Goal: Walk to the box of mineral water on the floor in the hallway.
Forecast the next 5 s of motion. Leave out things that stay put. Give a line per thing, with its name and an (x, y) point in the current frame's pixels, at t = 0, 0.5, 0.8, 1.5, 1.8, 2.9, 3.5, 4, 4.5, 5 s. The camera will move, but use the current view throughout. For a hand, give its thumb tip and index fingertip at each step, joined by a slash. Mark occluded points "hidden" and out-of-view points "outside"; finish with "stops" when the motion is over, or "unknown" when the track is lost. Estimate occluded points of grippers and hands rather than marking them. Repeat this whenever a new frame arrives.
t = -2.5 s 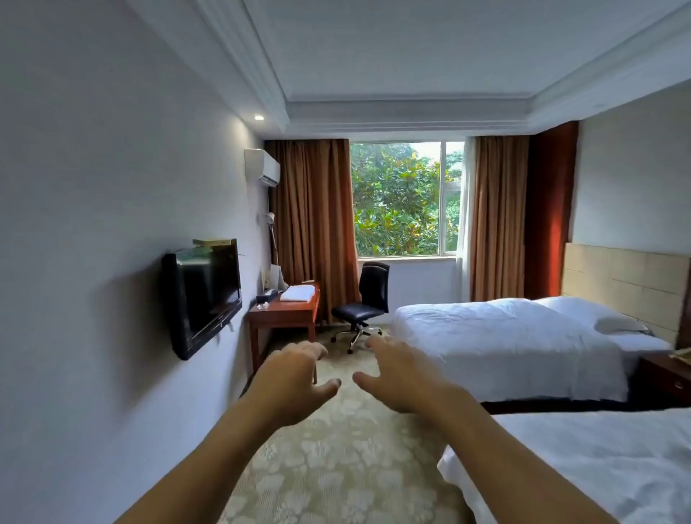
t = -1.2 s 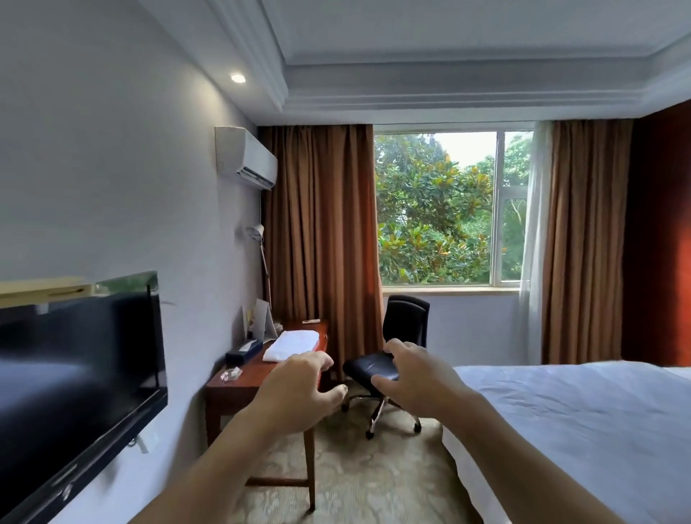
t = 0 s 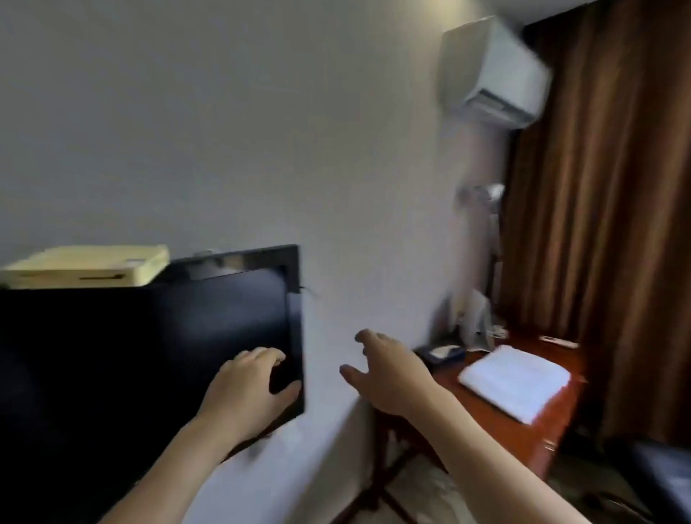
right hand: (329, 363)/(346, 342) outside unknown

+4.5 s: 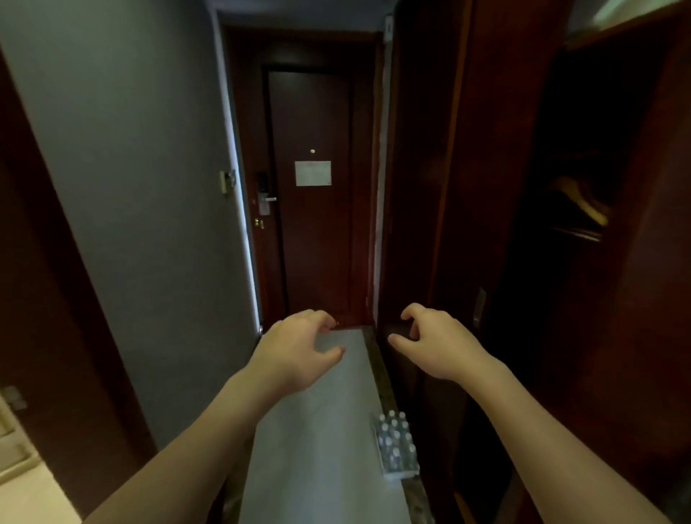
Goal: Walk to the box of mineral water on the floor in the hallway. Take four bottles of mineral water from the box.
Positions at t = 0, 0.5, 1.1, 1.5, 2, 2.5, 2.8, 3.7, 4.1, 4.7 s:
clear water bottle with white cap: hidden hidden (381, 404) (381, 404) hidden hidden hidden (391, 227) (394, 277) outside
clear water bottle with white cap: hidden hidden (384, 422) (384, 422) (384, 422) (382, 424) (386, 378) (399, 223) (394, 287) outside
clear water bottle with white cap: hidden hidden (388, 432) (388, 432) (388, 438) (388, 444) (393, 401) (412, 234) (382, 301) hidden
clear water bottle with white cap: hidden hidden (395, 443) (395, 443) (393, 433) (391, 423) (390, 417) (411, 261) (358, 361) hidden
left hand: (348, 345)/(339, 320) (330, 282)/(327, 276) (382, 305)/(381, 305) (382, 356)/(383, 356) (382, 433)/(387, 429) (383, 433)/(384, 429) (387, 388)/(386, 384) (416, 218)/(419, 214) (404, 279)/(427, 269) unknown
right hand: (387, 333)/(400, 311) (344, 280)/(356, 275) (391, 318)/(395, 320) (388, 386)/(396, 390) (383, 448)/(392, 447) (383, 445)/(391, 444) (389, 401)/(398, 404) (421, 218)/(421, 224) (397, 271)/(382, 285) unknown

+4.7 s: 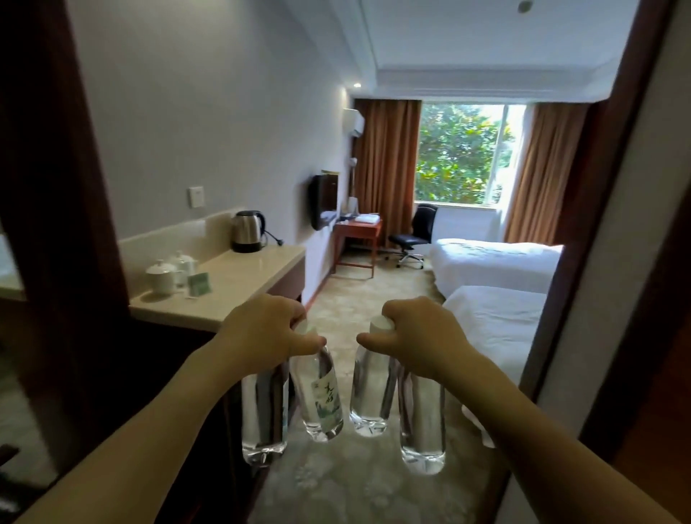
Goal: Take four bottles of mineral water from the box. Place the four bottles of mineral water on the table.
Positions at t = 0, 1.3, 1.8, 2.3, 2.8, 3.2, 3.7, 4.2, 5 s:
clear water bottle with white cap: (265, 408) (283, 234) (252, 233) (250, 245) (249, 245) (252, 243) (243, 249) (227, 253) (212, 246)
clear water bottle with white cap: (316, 384) (292, 234) (255, 231) (246, 247) (244, 249) (246, 249) (242, 255) stops
clear water bottle with white cap: (373, 380) (310, 229) (265, 225) (247, 242) (246, 249) stops
clear water bottle with white cap: (422, 416) (327, 231) (283, 223) (269, 230) (268, 232) (268, 232) (266, 234) (260, 237) (229, 235)
left hand: (328, 334)/(295, 335) (297, 215)/(284, 216) (257, 216)/(247, 217) (243, 232)/(236, 236) (243, 232)/(235, 236) (248, 231)/(237, 234) (251, 259)/(232, 252) (238, 263)/(225, 262) (222, 257)/(210, 255)
right hand: (355, 329)/(391, 330) (303, 214)/(317, 211) (258, 212)/(268, 210) (246, 228)/(249, 227) (244, 234)/(246, 233) (249, 232)/(245, 230) (264, 252)/(259, 237) (258, 257)/(254, 249) (226, 256)/(223, 250)

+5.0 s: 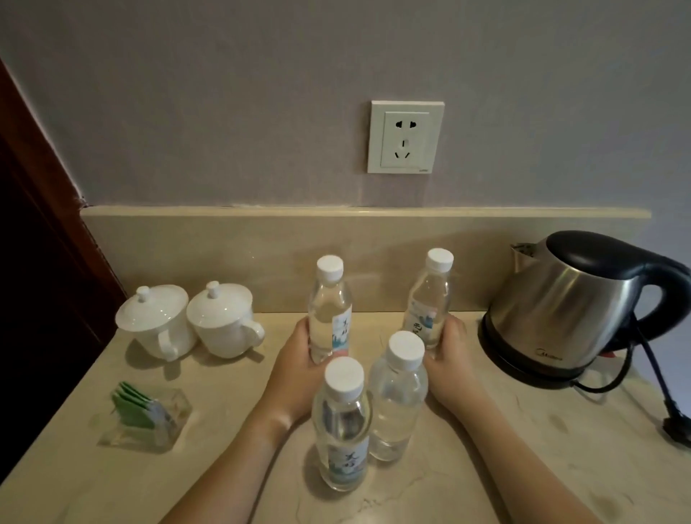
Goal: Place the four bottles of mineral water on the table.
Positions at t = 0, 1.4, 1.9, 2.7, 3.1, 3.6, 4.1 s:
clear water bottle with white cap: (329, 311) (376, 285) stops
clear water bottle with white cap: (342, 427) (342, 427) (344, 421) (323, 346) (326, 316) (336, 294) (338, 285)
clear water bottle with white cap: (395, 398) (395, 398) (397, 390) (406, 379) (437, 349) (461, 294) (452, 283)
clear water bottle with white cap: (428, 303) (413, 285) stops
left hand: (351, 353)/(334, 322) (356, 326)/(335, 295) (368, 517)/(324, 426) (353, 394)/(318, 355) (353, 360)/(323, 328) (359, 335)/(331, 300) (352, 321)/(317, 285)
right hand: (403, 343)/(424, 317) (414, 327)/(436, 302) (361, 465)/(380, 398) (379, 440)/(396, 379) (412, 401)/(432, 355) (446, 329)/(472, 296) (438, 319)/(462, 287)

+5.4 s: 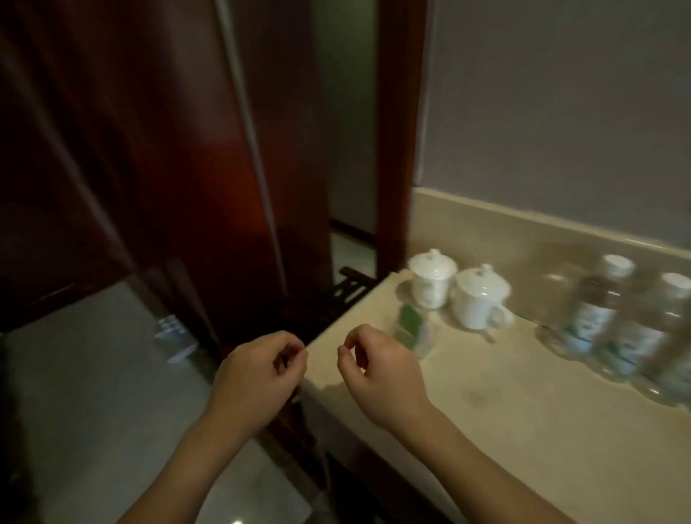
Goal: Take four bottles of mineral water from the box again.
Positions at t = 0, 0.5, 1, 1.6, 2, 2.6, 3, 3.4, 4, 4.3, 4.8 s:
clear water bottle with white cap: hidden hidden hidden hidden hidden (142, 308) (142, 308) (142, 308) (147, 315) (149, 319) (152, 325)
left hand: (293, 359)/(295, 363) outside outside outside outside (9, 183)/(8, 183) (50, 177)/(51, 178) (73, 193)/(73, 192) (155, 311)/(159, 309) (164, 328)/(168, 325) (165, 331)/(166, 325)
right hand: (329, 349)/(336, 354) outside outside/(10, 307) outside outside (24, 184)/(31, 186) (58, 179)/(64, 180) (82, 192)/(84, 194) (163, 310)/(170, 309) (165, 333)/(175, 329) (171, 336)/(180, 330)

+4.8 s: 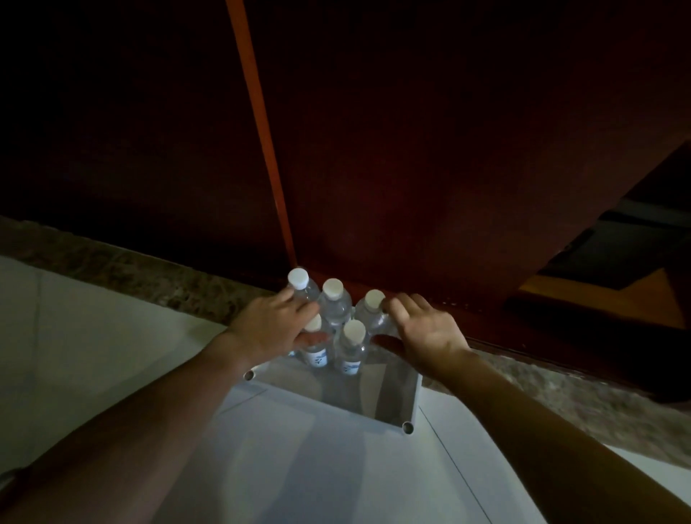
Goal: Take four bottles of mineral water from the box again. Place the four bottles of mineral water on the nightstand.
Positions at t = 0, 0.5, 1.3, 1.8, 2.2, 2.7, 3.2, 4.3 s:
clear water bottle with white cap: (287, 346) (261, 356) hidden hidden hidden hidden hidden hidden
clear water bottle with white cap: (314, 340) (296, 333) hidden hidden hidden hidden hidden hidden
left hand: (325, 341)/(304, 319) (307, 324)/(278, 313) unknown
right hand: (374, 349)/(379, 313) (348, 348)/(357, 319) unknown

